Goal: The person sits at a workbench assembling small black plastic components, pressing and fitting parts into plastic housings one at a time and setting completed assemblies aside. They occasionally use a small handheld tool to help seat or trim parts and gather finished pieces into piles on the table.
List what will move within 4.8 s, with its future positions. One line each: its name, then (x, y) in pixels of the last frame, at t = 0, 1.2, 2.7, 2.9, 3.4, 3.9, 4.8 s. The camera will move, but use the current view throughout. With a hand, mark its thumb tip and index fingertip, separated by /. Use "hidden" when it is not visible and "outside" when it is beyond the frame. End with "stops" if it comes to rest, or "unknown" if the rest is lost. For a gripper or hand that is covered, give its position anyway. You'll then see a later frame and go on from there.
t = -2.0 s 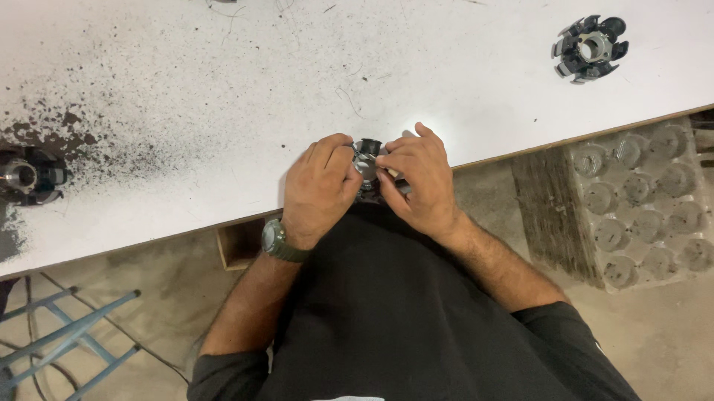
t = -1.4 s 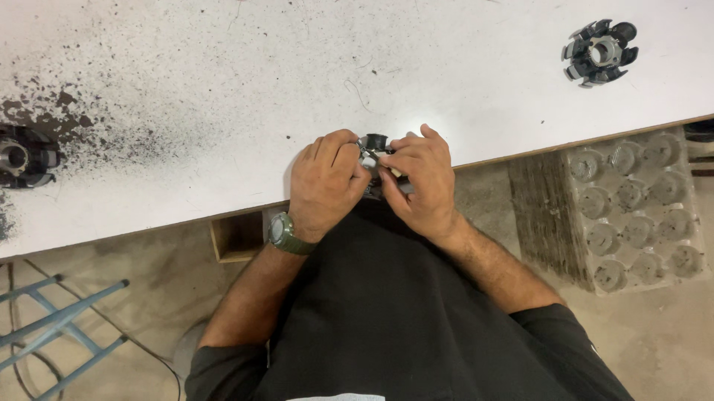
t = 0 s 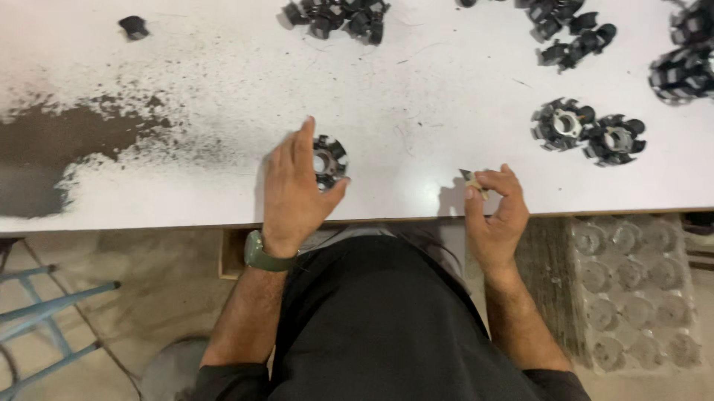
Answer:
small blade with taped handle: (472, 180) (420, 202) (417, 210) (413, 210) (422, 205) (418, 204) (415, 217)
black stator ring with metal hub: (322, 163) (396, 194) (393, 196) (391, 197) (390, 204) (392, 208) (401, 211)
left hand: (347, 185)/(305, 121) (397, 199)/(389, 187) (390, 198)/(384, 197) (389, 199)/(383, 199) (378, 198)/(375, 177) (376, 203)/(378, 196) (384, 196)/(384, 190)
right hand: (471, 188)/(480, 180) (416, 207)/(425, 195) (409, 210)/(413, 199) (406, 209)/(408, 199) (415, 207)/(420, 195) (409, 205)/(413, 193) (406, 216)/(409, 204)

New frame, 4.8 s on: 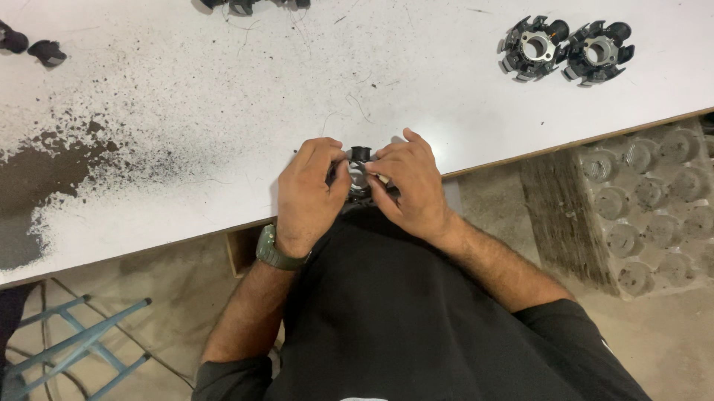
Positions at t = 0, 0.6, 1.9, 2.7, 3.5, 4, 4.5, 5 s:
small blade with taped handle: (380, 178) (372, 181) (635, 91) (650, 85) (466, 53) (458, 58) (451, 100) (467, 118)
black stator ring with metal hub: (533, 47) (533, 47) outside outside hidden hidden hidden hidden
black stator ring with metal hub: (357, 176) (352, 177) outside hidden hidden hidden hidden hidden
small black plastic bobbin: (47, 52) (47, 52) (47, 52) (47, 52) (47, 52) (197, 48) (387, 93) (401, 107)
small black plastic bobbin: (12, 40) (12, 40) (12, 40) (12, 40) (12, 40) (170, 36) (317, 108) (300, 110)
left hand: (342, 163)/(340, 158) (342, 179)/(338, 166) (597, 36)/outside (596, 61)/(616, 2) outside (172, 38)/(158, 12) (331, 125)/(323, 81) (414, 120)/(391, 82)
right hand: (372, 180)/(369, 166) (362, 181)/(362, 170) (633, 95)/(650, 90) (652, 87)/(659, 90) (467, 60)/(482, 51) (459, 66)/(474, 52) (455, 115)/(459, 103) (471, 132)/(468, 124)

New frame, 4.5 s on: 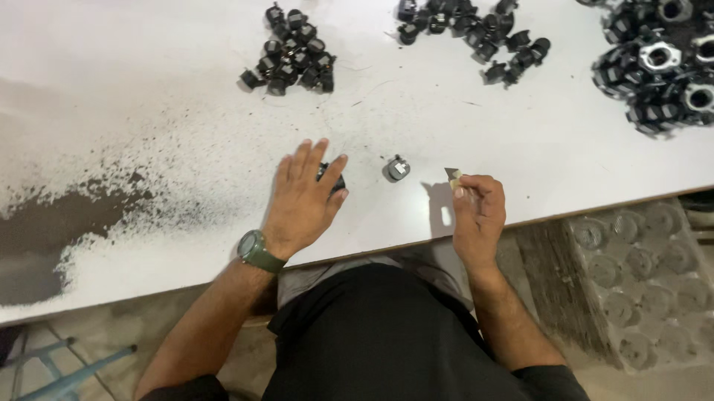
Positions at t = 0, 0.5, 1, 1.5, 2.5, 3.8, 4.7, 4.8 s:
small blade with taped handle: (455, 179) (470, 196) (427, 210) (413, 219) (406, 260) (417, 221) (412, 229) (410, 228)
small black plastic bobbin: (397, 169) (409, 182) (405, 234) (399, 234) (394, 234) (390, 237) (394, 245) (393, 244)
left hand: (343, 194)/(339, 156) (421, 195)/(401, 160) (403, 247)/(408, 222) (387, 249)/(389, 240) (386, 251)/(387, 245) (377, 245)/(377, 230) (379, 245)/(377, 241) (378, 247)/(375, 243)
right hand: (459, 192)/(463, 182) (474, 209)/(472, 202) (420, 247)/(422, 221) (399, 249)/(409, 226) (401, 257)/(404, 253) (405, 254)/(407, 234) (395, 256)/(403, 240) (396, 257)/(402, 238)

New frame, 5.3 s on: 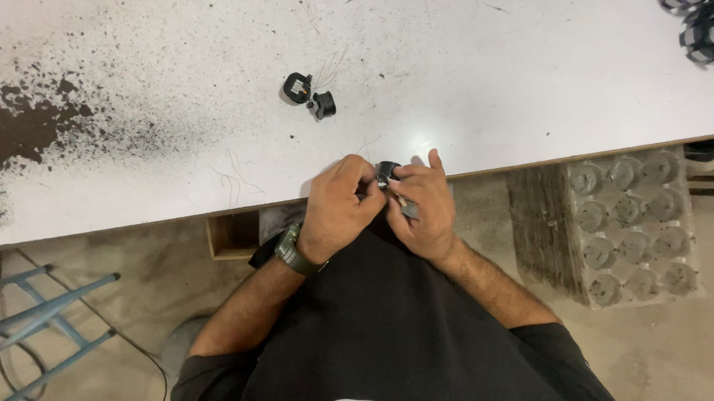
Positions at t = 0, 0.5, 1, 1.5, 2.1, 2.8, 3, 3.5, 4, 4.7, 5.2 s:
small blade with taped handle: (397, 198) (479, 107) (391, 151) (401, 136) (415, 151) (399, 196) (400, 195) (394, 199) (419, 161) (406, 153) (403, 160)
small black plastic bobbin: (387, 173) (485, 59) hidden hidden hidden hidden hidden hidden hidden hidden hidden
small black plastic bobbin: (322, 105) (322, 105) (367, 162) (383, 170) (383, 167) (384, 166) (385, 165) (383, 164) (384, 166) (387, 169) (381, 178)
left hand: (373, 182)/(366, 178) (336, 141)/(310, 108) (372, 173)/(357, 161) (356, 184)/(364, 157) (371, 183)/(368, 170) (372, 184)/(374, 179) (377, 179)/(379, 174) (373, 179)/(373, 171) (355, 178)/(356, 162) (375, 183)/(376, 175) (342, 161)/(340, 148)
right hand: (391, 193)/(395, 186) (462, 123)/(472, 110) (391, 185)/(386, 163) (381, 190)/(389, 149) (401, 180)/(402, 163) (392, 191)/(394, 184) (392, 192)/(395, 185) (393, 194)/(394, 190) (413, 182)/(406, 171) (385, 185)/(394, 164) (383, 192)/(394, 174)

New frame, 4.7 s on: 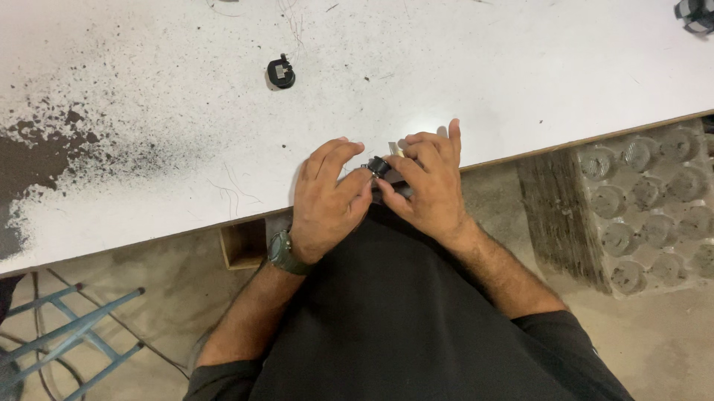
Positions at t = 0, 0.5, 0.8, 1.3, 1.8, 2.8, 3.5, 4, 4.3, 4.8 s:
small blade with taped handle: (397, 149) (394, 157) (393, 156) (394, 157) (392, 190) (442, 113) (390, 136) (391, 145) (390, 162) (390, 192)
small black plastic bobbin: (378, 167) (374, 176) (378, 175) (374, 176) (378, 174) (422, 102) hidden hidden hidden hidden
small black plastic bobbin: (280, 72) (280, 72) (280, 72) (280, 72) (280, 72) (280, 72) (364, 154) (374, 165) stops
left hand: (367, 181)/(366, 173) (332, 162)/(329, 150) (364, 177)/(362, 167) (358, 175)/(353, 170) (363, 176)/(357, 173) (349, 157)/(343, 148) (374, 166)/(357, 145) (362, 173)/(361, 168) (360, 180)/(357, 172) (363, 180)/(362, 178)
right hand: (379, 183)/(385, 161) (378, 190)/(386, 171) (378, 191)/(384, 170) (378, 191)/(385, 171) (388, 191)/(390, 180) (432, 121)/(436, 111) (378, 183)/(381, 150) (371, 180)/(381, 155) (384, 188)/(384, 177) (383, 189)/(383, 181)

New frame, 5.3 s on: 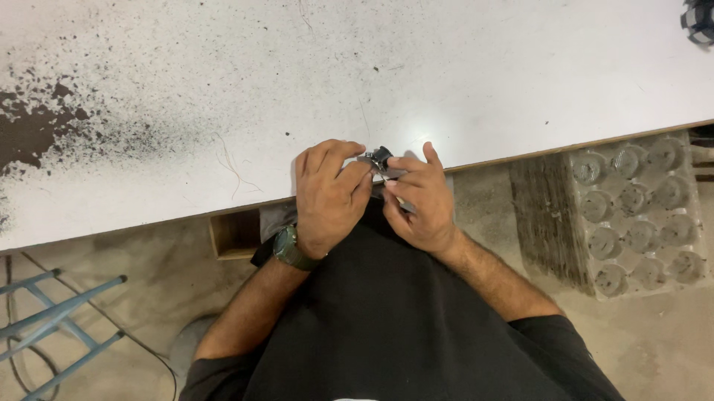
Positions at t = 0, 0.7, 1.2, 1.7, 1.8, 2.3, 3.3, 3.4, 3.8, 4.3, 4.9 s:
small blade with taped handle: (390, 192) (395, 190) hidden hidden hidden (396, 146) (400, 148) (400, 149) (400, 194) (400, 195) (327, 118)
small black plastic bobbin: (380, 158) (377, 159) (376, 166) (377, 174) (378, 174) (382, 167) (387, 170) (385, 171) (389, 171) (386, 168) hidden
left hand: (368, 173)/(368, 164) (366, 175)/(369, 165) (364, 180)/(368, 172) (364, 188)/(365, 182) (359, 187)/(357, 178) (359, 179)/(360, 169) (368, 172)/(364, 167) (366, 174)/(360, 170) (374, 178)/(366, 176) (374, 176)/(367, 174) (240, 230)/(240, 210)
right hand: (387, 188)/(390, 183) (388, 182)/(388, 179) (391, 191)/(383, 185) (394, 198)/(385, 191) (405, 188)/(397, 182) (379, 180)/(389, 160) (382, 183)/(393, 161) (382, 185)/(394, 161) (393, 190)/(399, 183) (395, 186)/(396, 181) (338, 128)/(330, 110)

